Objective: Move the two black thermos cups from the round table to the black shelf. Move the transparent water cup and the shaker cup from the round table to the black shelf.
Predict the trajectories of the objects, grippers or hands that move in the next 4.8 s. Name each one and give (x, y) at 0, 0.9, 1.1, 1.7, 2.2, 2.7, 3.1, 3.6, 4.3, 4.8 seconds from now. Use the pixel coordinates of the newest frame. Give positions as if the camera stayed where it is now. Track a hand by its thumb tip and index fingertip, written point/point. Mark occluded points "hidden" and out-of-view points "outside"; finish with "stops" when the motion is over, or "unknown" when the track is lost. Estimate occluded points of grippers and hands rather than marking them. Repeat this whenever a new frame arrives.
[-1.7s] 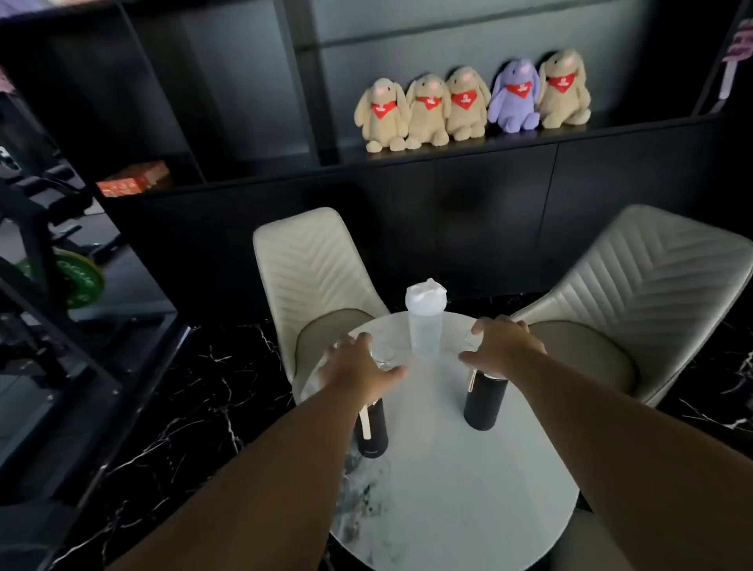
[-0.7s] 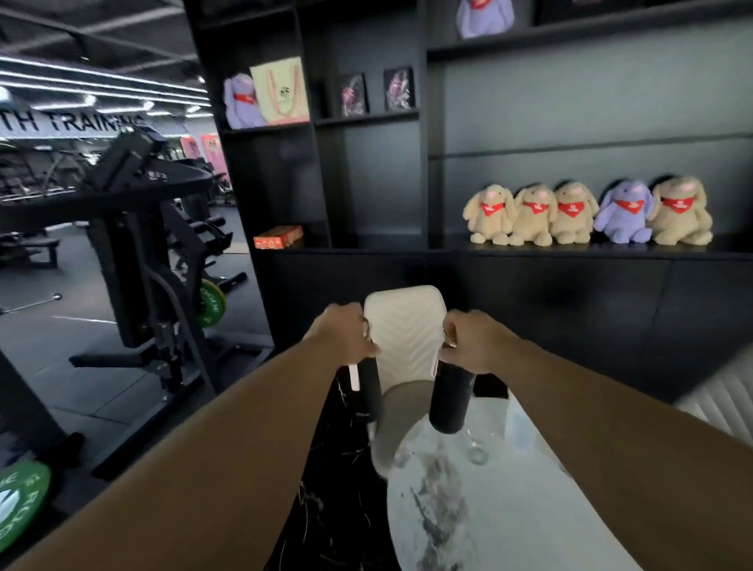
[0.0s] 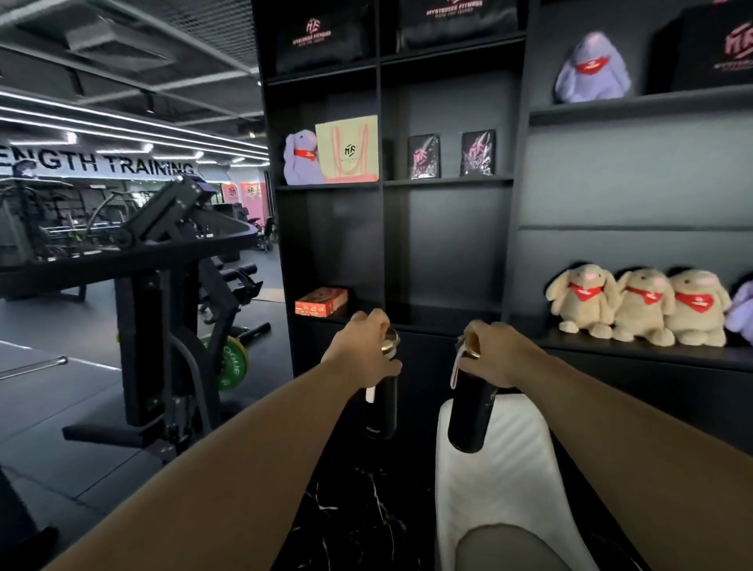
black thermos cup: (381, 398) (406, 293) (417, 292) (432, 296) (433, 282) stops
black thermos cup: (472, 407) (440, 292) (445, 291) (451, 292) (455, 286) stops
translucent shaker cup with white lid: outside outside outside outside outside outside outside outside outside (706, 544)
left hand: (399, 363)/(386, 333) (414, 277)/(409, 264) (424, 277)/(420, 266) (437, 280)/(435, 271) (436, 277)/(431, 261) (493, 281)/(487, 269) (627, 312)/(619, 301) outside outside (717, 537)/(723, 491)
right hand: (457, 359)/(464, 336) (438, 279)/(446, 271) (443, 279)/(451, 272) (451, 280)/(457, 274) (456, 280)/(468, 267) (513, 288)/(531, 278) (668, 328)/(704, 327) outside outside outside

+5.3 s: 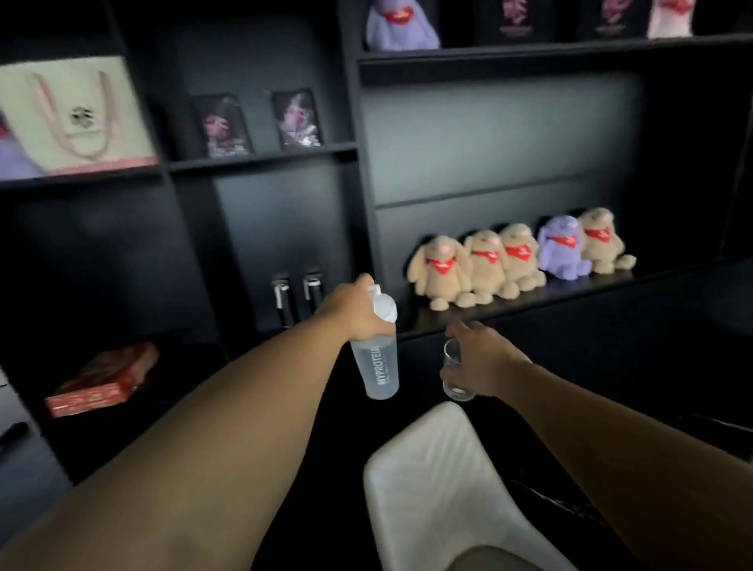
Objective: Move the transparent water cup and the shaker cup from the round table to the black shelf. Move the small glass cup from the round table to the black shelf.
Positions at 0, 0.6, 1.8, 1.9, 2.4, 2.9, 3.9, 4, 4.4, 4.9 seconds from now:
translucent shaker cup with white lid: (376, 348) (232, 337) (279, 320) (278, 319) (267, 306) stops
transparent water cup: (455, 372) (308, 327) (316, 320) stops
small clear glass cup: outside outside outside outside outside outside outside outside outside (706, 447)
left hand: (395, 331)/(374, 294) (242, 317)/(232, 295) (285, 308)/(272, 291) (286, 304)/(270, 287) (273, 267)/(264, 267) (380, 272)/(369, 279) outside outside outside (663, 400)/(701, 432)
right hand: (443, 373)/(449, 341) (300, 324)/(309, 307) (314, 324)/(316, 309) (311, 321)/(316, 306) (305, 278)/(314, 276) (418, 288)/(439, 283) outside outside outside (690, 433)/(683, 410)

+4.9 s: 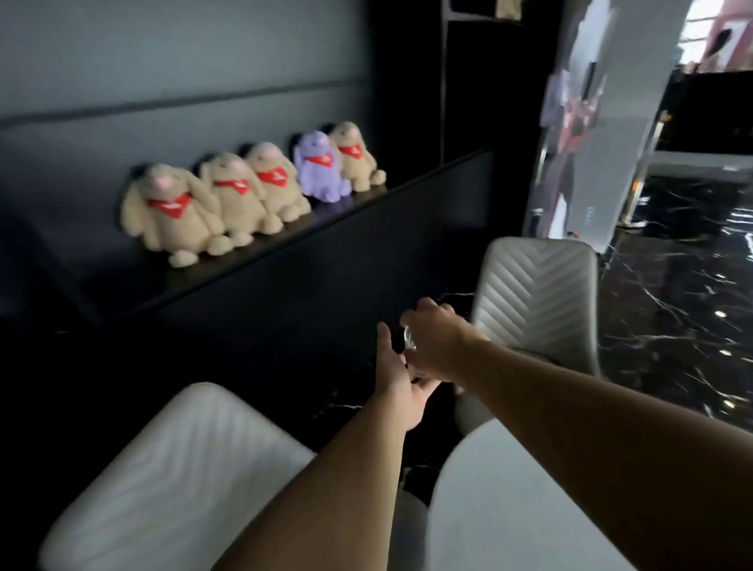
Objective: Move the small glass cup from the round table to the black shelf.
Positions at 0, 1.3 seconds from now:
small clear glass cup: (411, 351) outside
left hand: (373, 316)/(410, 334) outside
right hand: (396, 343)/(392, 319) outside

